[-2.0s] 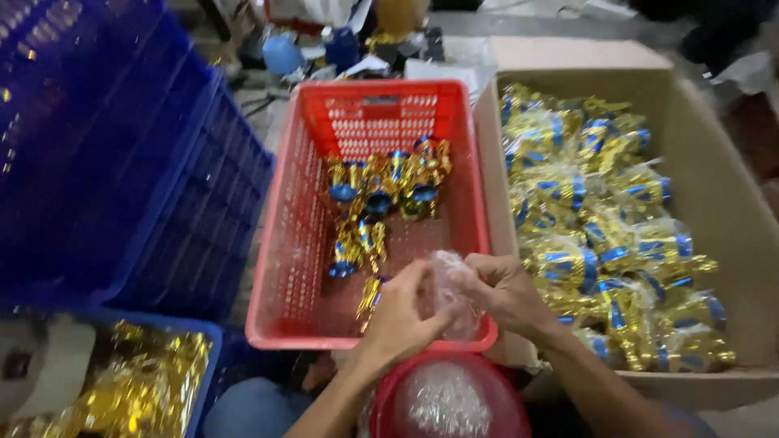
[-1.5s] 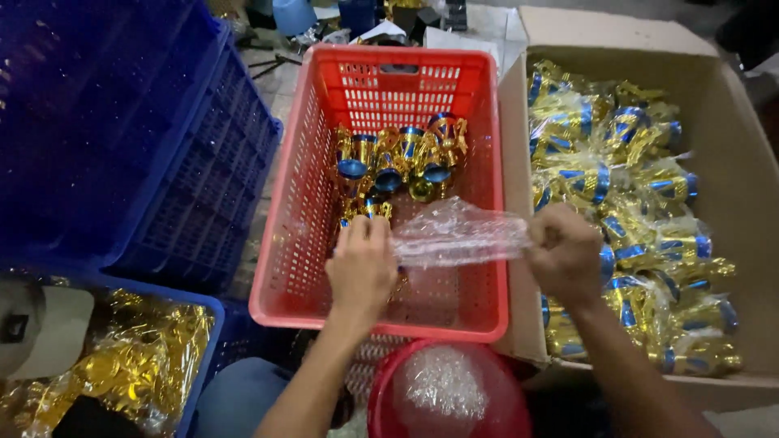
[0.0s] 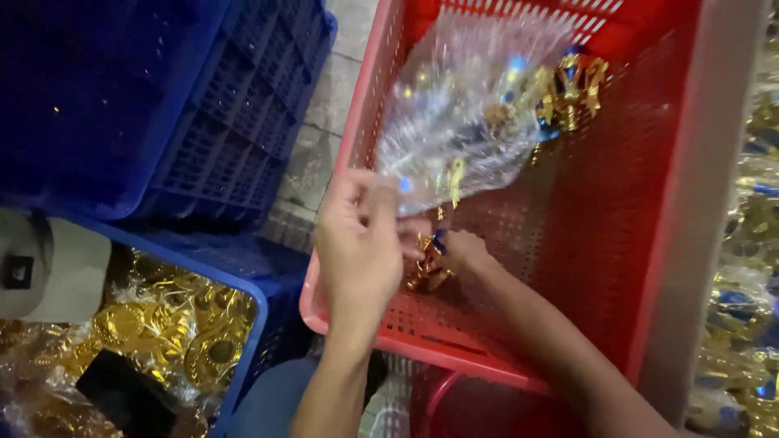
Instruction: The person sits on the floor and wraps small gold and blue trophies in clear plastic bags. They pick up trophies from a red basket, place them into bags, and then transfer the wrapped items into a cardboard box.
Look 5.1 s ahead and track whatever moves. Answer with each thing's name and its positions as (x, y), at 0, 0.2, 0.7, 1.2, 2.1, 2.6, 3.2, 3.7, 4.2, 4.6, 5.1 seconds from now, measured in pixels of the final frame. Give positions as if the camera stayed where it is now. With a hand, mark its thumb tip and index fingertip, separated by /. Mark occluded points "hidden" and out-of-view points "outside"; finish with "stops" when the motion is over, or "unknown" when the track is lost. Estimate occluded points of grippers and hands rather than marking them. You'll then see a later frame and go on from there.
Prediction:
clear plastic bag: (469, 116) (468, 157) (382, 48) (331, 118) (378, 139) (371, 134) (363, 129) (364, 125) (469, 193) (566, 203) (493, 142)
gold and blue trophy cup: (430, 258) (452, 246) (487, 254) (436, 247) (436, 277) (430, 269) (423, 260) (424, 261) (475, 348) (538, 345) (500, 286)
round gold trophy lid: (511, 151) (511, 151) (511, 151) (511, 151) (511, 151) (511, 151) (518, 157) (570, 176) (656, 289) (630, 337) (693, 247)
left hand: (389, 184)/(393, 192) (420, 179)/(429, 243) (390, 205)/(360, 154) (347, 201)/(357, 182) (363, 197)/(382, 204) unknown
right hand: (434, 267)/(445, 251) (457, 250)/(471, 224) (471, 332)/(562, 330) (538, 212)/(522, 209) (484, 186)/(497, 180) (474, 179)/(480, 158) (527, 162)/(529, 159) (578, 187)/(582, 180) (665, 334)/(655, 325) (624, 397)/(639, 381) (674, 285)/(670, 268)

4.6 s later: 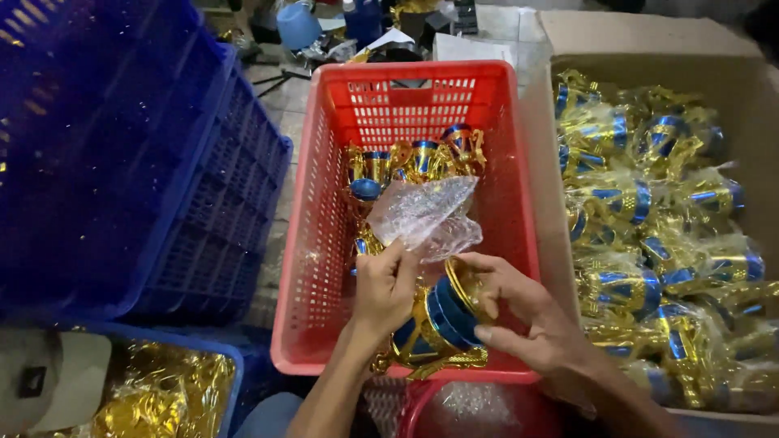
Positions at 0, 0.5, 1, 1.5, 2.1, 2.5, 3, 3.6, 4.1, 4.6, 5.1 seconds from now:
clear plastic bag: (424, 219) (367, 191) (434, 211) (413, 215) (419, 213) (413, 218) (425, 237) (450, 336) (431, 293) (449, 289) (435, 266)
gold and blue trophy cup: (436, 322) (408, 288) (455, 323) (445, 316) (446, 318) (444, 319) (495, 325) (522, 310) (465, 336) (475, 319) (484, 273)
round gold trophy lid: (467, 288) (506, 229) (482, 294) (479, 297) (480, 299) (476, 295) (501, 271) (562, 291) (463, 321) (478, 297) (517, 273)
left hand: (412, 251)/(415, 276) (371, 228)/(374, 257) (425, 256)/(439, 269) (415, 251)/(420, 267) (424, 258)/(425, 274) (414, 256)/(423, 266) (393, 232)/(397, 255) (451, 284)/(443, 277) (422, 266)/(421, 270) (449, 270)/(449, 261) (495, 318)/(507, 300)
right hand: (475, 330)/(486, 319) (507, 256)/(505, 247) (503, 257)/(477, 257) (481, 338)/(461, 261) (476, 335)/(471, 266) (474, 334)/(479, 279) (498, 344)/(490, 261) (516, 341)/(579, 282) (458, 349)/(459, 328) (448, 329)/(483, 300) (506, 282)/(520, 274)

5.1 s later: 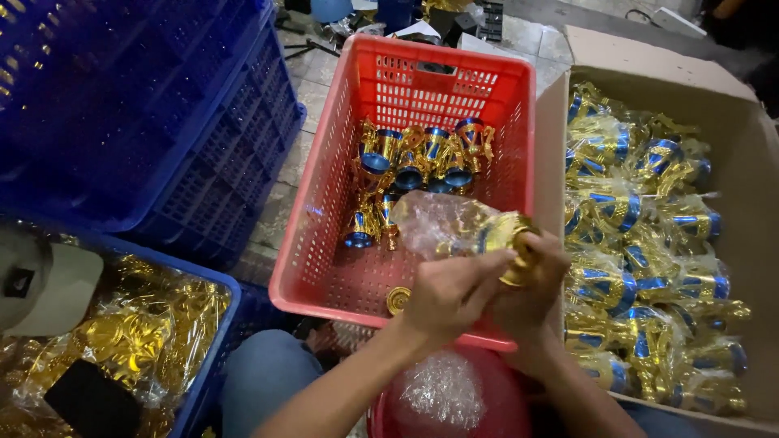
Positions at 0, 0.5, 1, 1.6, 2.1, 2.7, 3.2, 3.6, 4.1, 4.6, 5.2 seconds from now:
clear plastic bag: (444, 225) (498, 217) (522, 217) (466, 211) (456, 227) (475, 244) (517, 242) (506, 259) (507, 258) (476, 228) (499, 243)
gold and blue trophy cup: (487, 241) (547, 221) (565, 225) (490, 246) (462, 272) (461, 253) (484, 242) (481, 267) (493, 266) (482, 250) (474, 251)
round gold trophy lid: (516, 247) (611, 215) (626, 219) (500, 243) (465, 263) (461, 242) (508, 229) (502, 243) (517, 236) (482, 229) (477, 234)
left hand: (496, 273)/(510, 258) (517, 308)/(483, 284) (496, 275)/(479, 293) (466, 250)/(440, 235) (453, 218)/(447, 221) (516, 280)/(519, 276) (438, 190)/(438, 184) (453, 215)/(451, 220) (417, 191)/(414, 203) (539, 304)/(487, 240) (532, 290)/(542, 287)
right hand: (505, 251)/(521, 245) (557, 240)/(603, 219) (567, 234)/(610, 222) (462, 262)/(508, 228) (443, 294)/(453, 257) (462, 274)/(469, 251) (467, 268)/(475, 253) (487, 273)/(497, 264) (476, 265)/(491, 261) (474, 261)/(493, 265) (493, 270)/(502, 272)

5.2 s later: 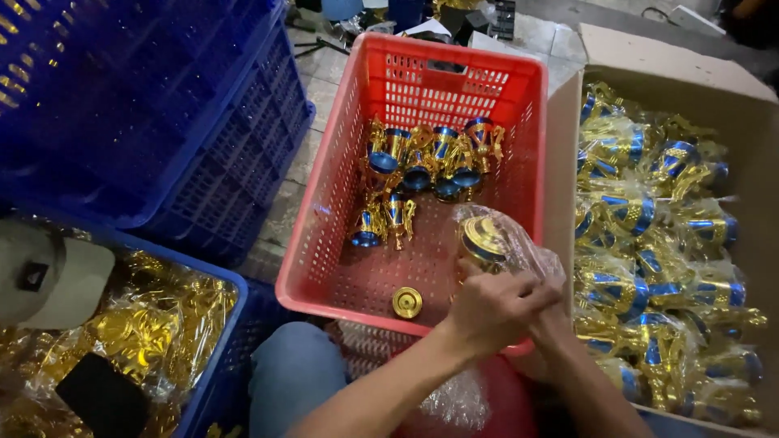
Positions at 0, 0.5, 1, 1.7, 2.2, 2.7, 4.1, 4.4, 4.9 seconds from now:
clear plastic bag: (509, 246) (531, 238) (492, 250) (457, 261) (449, 266) (439, 279) (487, 292) (503, 287) (482, 322)
gold and blue trophy cup: (482, 253) (504, 237) (485, 291) (437, 251) (427, 260) (430, 279) (481, 312) (507, 310) (477, 334)
round gold trophy lid: (486, 236) (519, 224) (492, 224) (445, 223) (437, 231) (440, 250) (492, 264) (519, 264) (487, 280)
left hand: (542, 295)/(553, 293) (530, 290)/(498, 280) (503, 236)/(504, 241) (431, 210)/(435, 207) (440, 226)/(449, 228) (378, 262)/(398, 257) (420, 271)/(404, 274) (413, 257)/(415, 260) (438, 243)/(444, 262)
right hand: (502, 272)/(511, 274) (529, 263)/(531, 264) (490, 279)/(495, 257) (487, 304)/(505, 296) (481, 328)/(468, 276) (476, 335)/(482, 312) (562, 298)/(578, 255) (579, 294)/(570, 307) (544, 261)/(518, 261)

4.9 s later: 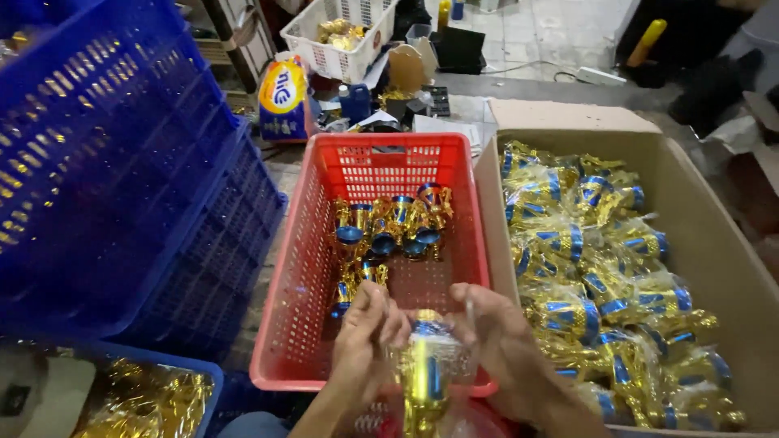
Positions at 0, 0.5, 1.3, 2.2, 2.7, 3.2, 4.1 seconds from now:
clear plastic bag: (428, 359) (429, 384) (427, 363) (423, 384) (439, 360) (446, 366) (428, 354)
gold and blue trophy cup: (426, 371) (429, 392) (424, 375) (423, 391) (439, 365) (447, 373) (428, 357)
round gold trophy lid: (427, 320) hidden hidden (426, 342) (443, 309) (445, 312) (434, 302)
left hand: (378, 294)/(385, 310) (460, 338)/(462, 347) (416, 315)/(432, 275) (420, 331)/(435, 333) (447, 342)/(442, 330) (440, 325)/(440, 333) (430, 317)/(427, 323)
right hand: (473, 295)/(454, 299) (435, 328)/(433, 341) (431, 332)/(413, 343) (412, 365)/(411, 387) (438, 328)/(437, 327) (445, 343)/(454, 317) (441, 329)/(434, 301)

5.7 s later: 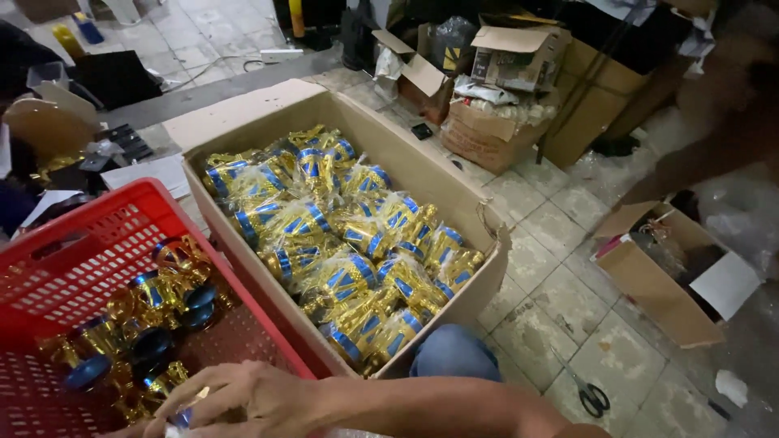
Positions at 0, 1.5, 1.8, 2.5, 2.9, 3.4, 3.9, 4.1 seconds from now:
clear plastic bag: (185, 420) hidden outside outside (206, 437) outside outside outside
gold and blue trophy cup: (183, 423) hidden outside outside outside outside outside outside

